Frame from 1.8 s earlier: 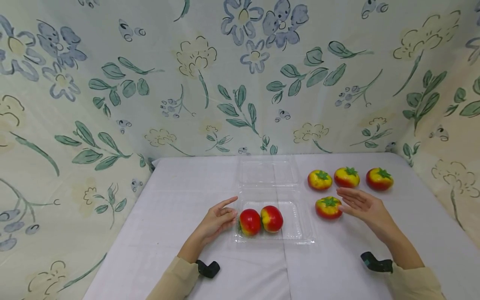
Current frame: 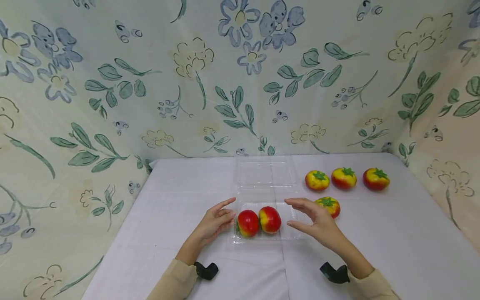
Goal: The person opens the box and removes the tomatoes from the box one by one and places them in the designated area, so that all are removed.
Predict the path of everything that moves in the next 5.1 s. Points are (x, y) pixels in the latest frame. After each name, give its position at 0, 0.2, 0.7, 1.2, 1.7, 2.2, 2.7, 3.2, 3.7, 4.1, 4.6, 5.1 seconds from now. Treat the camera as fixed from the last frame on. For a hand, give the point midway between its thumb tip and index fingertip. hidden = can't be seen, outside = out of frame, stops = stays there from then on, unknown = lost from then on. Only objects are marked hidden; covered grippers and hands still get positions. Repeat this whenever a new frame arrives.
red and yellow tomato: (270, 220) (270, 220) (270, 220) (270, 220) (270, 218) (270, 216) (269, 216) (270, 214) (273, 213) (274, 212) (276, 210) (278, 209)
right hand: (291, 213) (286, 215) (277, 219) (272, 221) (272, 220) (272, 218) (272, 217) (272, 216) (275, 214) (276, 213) (280, 211) (284, 210)

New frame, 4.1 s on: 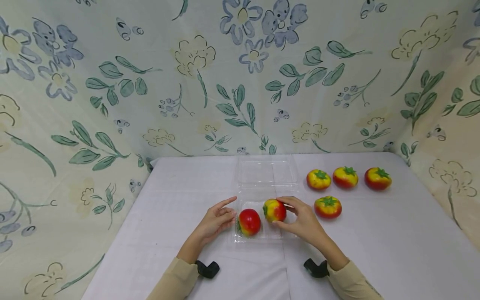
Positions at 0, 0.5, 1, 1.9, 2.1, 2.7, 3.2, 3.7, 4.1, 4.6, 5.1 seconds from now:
red and yellow tomato: (275, 211) (277, 210) (279, 209) (287, 208) (289, 207) (298, 204) (306, 203) (313, 202) (319, 201) (330, 198) (341, 195)
right hand: (278, 212) (282, 211) (286, 209) (295, 208) (297, 207) (308, 204) (316, 203) (323, 201) (331, 200) (340, 198) (351, 195)

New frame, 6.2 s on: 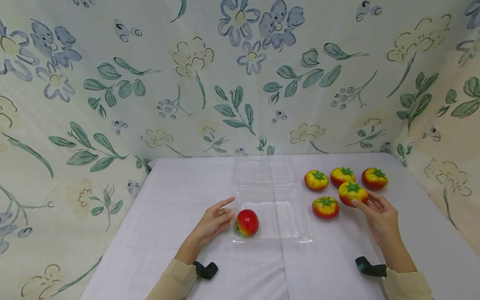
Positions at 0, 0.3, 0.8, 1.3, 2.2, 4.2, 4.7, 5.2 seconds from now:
red and yellow tomato: (353, 194) (354, 196) (354, 198) (353, 200) (352, 201) hidden (356, 205) (356, 205)

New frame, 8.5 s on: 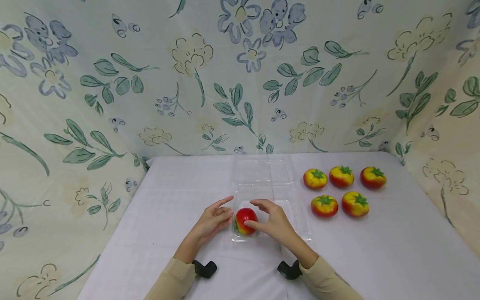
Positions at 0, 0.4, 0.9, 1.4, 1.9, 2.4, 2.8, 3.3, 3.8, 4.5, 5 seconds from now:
red and yellow tomato: (246, 221) (246, 221) (246, 221) (246, 221) (247, 220) (247, 219) (248, 220) (251, 221) (254, 221) (256, 222) (257, 219)
right hand: (251, 213) (247, 214) (245, 217) (246, 220) (247, 219) (248, 219) (249, 220) (253, 221) (256, 222) (258, 223) (261, 219)

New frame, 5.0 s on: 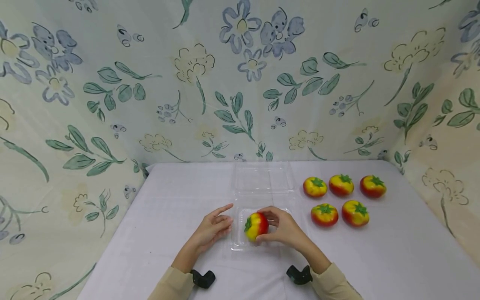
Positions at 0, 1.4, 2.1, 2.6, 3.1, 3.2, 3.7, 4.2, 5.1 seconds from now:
red and yellow tomato: (257, 227) (272, 216) (284, 214) (293, 212) (299, 211) (300, 211) (309, 210) (318, 208) (339, 205)
right hand: (260, 226) (279, 214) (291, 213) (301, 210) (309, 208) (310, 208) (319, 207) (328, 207) (351, 204)

